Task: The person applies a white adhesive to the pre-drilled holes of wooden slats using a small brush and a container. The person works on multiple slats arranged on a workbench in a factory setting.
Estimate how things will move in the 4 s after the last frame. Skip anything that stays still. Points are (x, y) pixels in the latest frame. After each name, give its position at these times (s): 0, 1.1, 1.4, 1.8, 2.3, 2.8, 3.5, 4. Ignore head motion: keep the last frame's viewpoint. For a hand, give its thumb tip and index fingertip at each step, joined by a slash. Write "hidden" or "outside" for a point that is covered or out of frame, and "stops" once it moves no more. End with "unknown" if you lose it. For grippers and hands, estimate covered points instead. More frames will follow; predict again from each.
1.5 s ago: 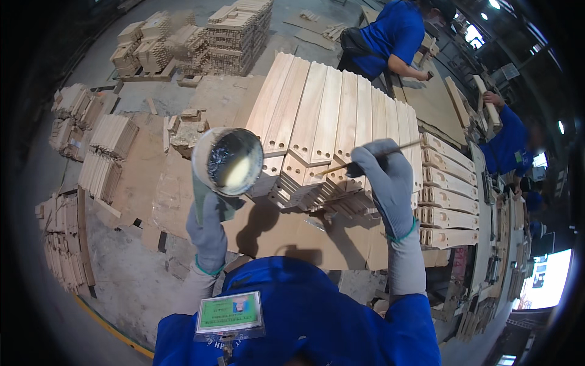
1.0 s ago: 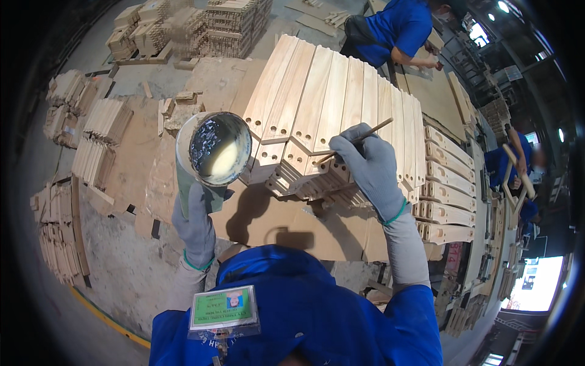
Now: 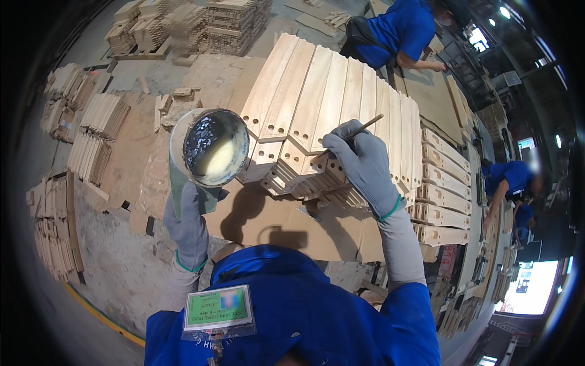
glue cup with green handle: (210, 148) (275, 164) (281, 161) (232, 144) (220, 145) (219, 146) (238, 147) (315, 168)
thin wooden glue brush: (348, 136) (355, 252) (343, 240) (386, 147) (382, 146) (373, 142) (383, 142) (393, 269)
left hand: (188, 189)/(195, 175) (242, 204)/(248, 193) (250, 197)/(255, 189) (208, 184)/(215, 168) (197, 186)/(207, 171) (198, 187)/(208, 172) (213, 185)/(223, 171) (291, 214)/(293, 195)
right hand: (330, 140)/(337, 151) (346, 262)/(343, 262) (349, 261)/(351, 258) (374, 144)/(372, 149) (371, 142)/(375, 149) (361, 141)/(368, 150) (372, 140)/(369, 146) (382, 275)/(392, 272)

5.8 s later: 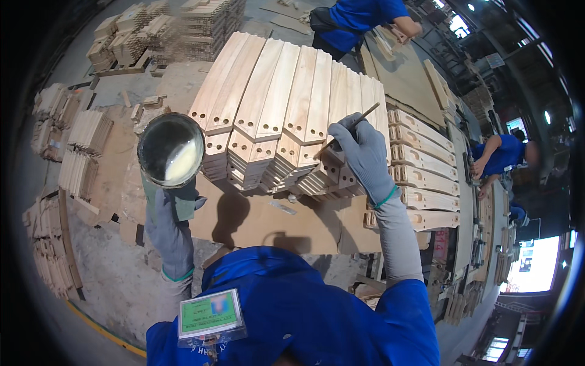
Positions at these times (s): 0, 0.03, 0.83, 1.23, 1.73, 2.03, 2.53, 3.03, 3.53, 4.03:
glue cup with green handle: (171, 151) (171, 150) (256, 151) (275, 148) (286, 150) (261, 144) (226, 141) (225, 141) (238, 145) (280, 147)
thin wooden glue brush: (346, 131) (347, 130) (368, 163) (369, 209) (351, 238) (370, 180) (365, 151) (370, 153) (363, 150) (362, 199)
left hand: (160, 199)/(168, 179) (159, 198)/(167, 178) (219, 186)/(226, 178) (240, 183)/(248, 179) (248, 186)/(255, 178) (237, 182)/(238, 171) (200, 182)/(205, 169) (204, 182)/(207, 170) (211, 179)/(217, 172) (245, 180)/(252, 172)
right hand: (334, 129)/(338, 134) (335, 127)/(339, 132) (372, 157)/(369, 153) (354, 215)/(359, 210) (338, 244)/(336, 234) (380, 189)/(379, 190) (355, 146)/(355, 153) (357, 149)/(359, 155) (351, 145)/(352, 151) (354, 213)/(358, 203)

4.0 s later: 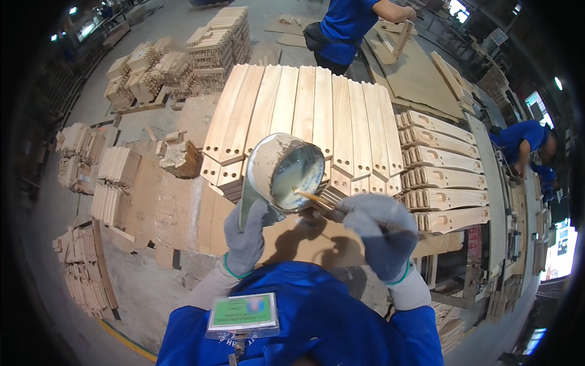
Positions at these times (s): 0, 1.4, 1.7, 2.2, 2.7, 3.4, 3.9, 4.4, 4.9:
glue cup with green handle: (286, 172) (237, 158) (235, 160) (250, 172) (324, 187) (341, 178) (331, 181) (296, 183) (294, 185)
thin wooden glue brush: (356, 213) (392, 173) (395, 175) (384, 169) (413, 197) (410, 240) (411, 209) (401, 167) (404, 167)
left hand: (257, 205)/(264, 197) (237, 213)/(239, 196) (238, 211)/(236, 190) (247, 215)/(245, 199) (308, 221)/(306, 207) (327, 217)/(322, 200) (317, 216)/(314, 203) (288, 219)/(281, 208) (290, 219)/(280, 208)
right hand: (351, 227)/(352, 217) (384, 171)/(384, 174) (384, 174)/(386, 178) (375, 170)/(378, 178) (414, 199)/(415, 195) (405, 252)/(403, 241) (427, 206)/(424, 209) (395, 167)/(398, 172) (395, 169)/(405, 176)

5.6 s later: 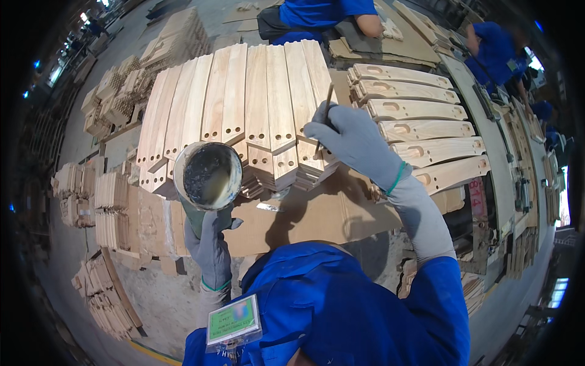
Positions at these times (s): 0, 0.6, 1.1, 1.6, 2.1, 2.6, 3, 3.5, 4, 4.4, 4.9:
glue cup with green handle: (208, 176) (234, 162) (241, 160) (211, 163) (206, 169) (205, 169) (210, 168) (264, 160) (211, 175) (201, 235) (132, 245)
thin wooden glue brush: (324, 120) (357, 135) (318, 235) (369, 117) (368, 114) (358, 115) (352, 116) (372, 179) (363, 190) (213, 248) (144, 268)
left hand: (207, 213)/(202, 205) (227, 203)/(225, 191) (232, 205)/(226, 186) (212, 203)/(209, 193) (208, 207)/(202, 193) (208, 209)/(202, 191) (210, 208)/(203, 194) (245, 199)/(245, 183) (206, 223)/(209, 206) (202, 274)/(203, 250) (142, 278)/(144, 263)
right hand: (311, 125)/(328, 133) (354, 137)/(353, 132) (317, 241)/(314, 241) (356, 115)/(363, 124) (352, 111)/(364, 121) (346, 116)/(355, 120) (338, 120)/(348, 124) (351, 176)/(352, 170) (361, 211)/(363, 207) (241, 248)/(230, 235) (278, 196)/(283, 196)

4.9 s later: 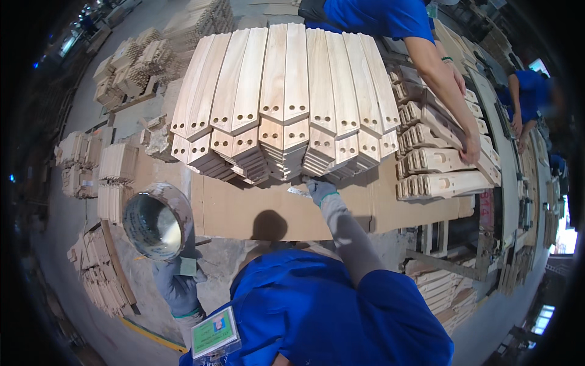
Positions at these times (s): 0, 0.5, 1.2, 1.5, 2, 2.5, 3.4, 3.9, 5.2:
glue cup with green handle: (157, 222) (130, 190) (139, 176) (140, 172) (143, 167) (146, 164) stops
thin wooden glue brush: (170, 249) (136, 218) (124, 203) (122, 198) (122, 193) (123, 190) (124, 188) stops
small white wiping rag: (310, 184) (314, 185) (215, 193) (208, 167) (196, 163) (197, 160) (225, 163) (237, 159) (290, 153)
left hand: (166, 261)/(170, 243) (130, 226)/(134, 210) (128, 205)/(132, 192) (131, 200)/(133, 190) (128, 192)/(137, 185) (130, 190)/(137, 182) (130, 189)/(136, 179) stops
right hand: (306, 182)/(309, 183) (315, 183)/(315, 183) (218, 188)/(218, 169) (207, 163)/(212, 146) (196, 161)/(197, 149) (200, 162)/(195, 149) (228, 159)/(227, 146) (238, 154)/(239, 148) (293, 150)/(294, 141)

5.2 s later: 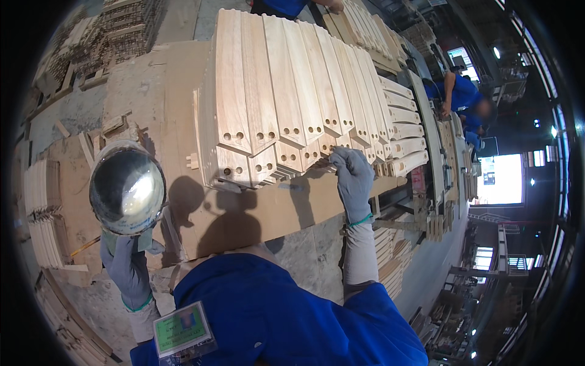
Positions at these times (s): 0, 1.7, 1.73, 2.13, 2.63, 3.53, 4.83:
glue cup with green handle: (127, 190) (123, 188) (124, 187) (125, 185) (124, 185) (123, 185) (197, 204)
thin wooden glue brush: (108, 234) (112, 233) (115, 231) (116, 228) (116, 228) (116, 228) (196, 248)
small white wiping rag: (335, 161) hidden hidden hidden hidden hidden (296, 188)
left hand: (124, 239)/(117, 215) (122, 234)/(121, 210) (123, 234)/(121, 210) (122, 231)/(123, 209) (121, 231)/(120, 206) (122, 232)/(120, 208) (203, 270)/(198, 243)
right hand: (338, 159)/(338, 150) (372, 165)/(372, 159) (375, 165)/(375, 160) (375, 164)/(374, 161) (387, 161)/(388, 157) (390, 153)/(390, 150) (313, 203)/(313, 199)

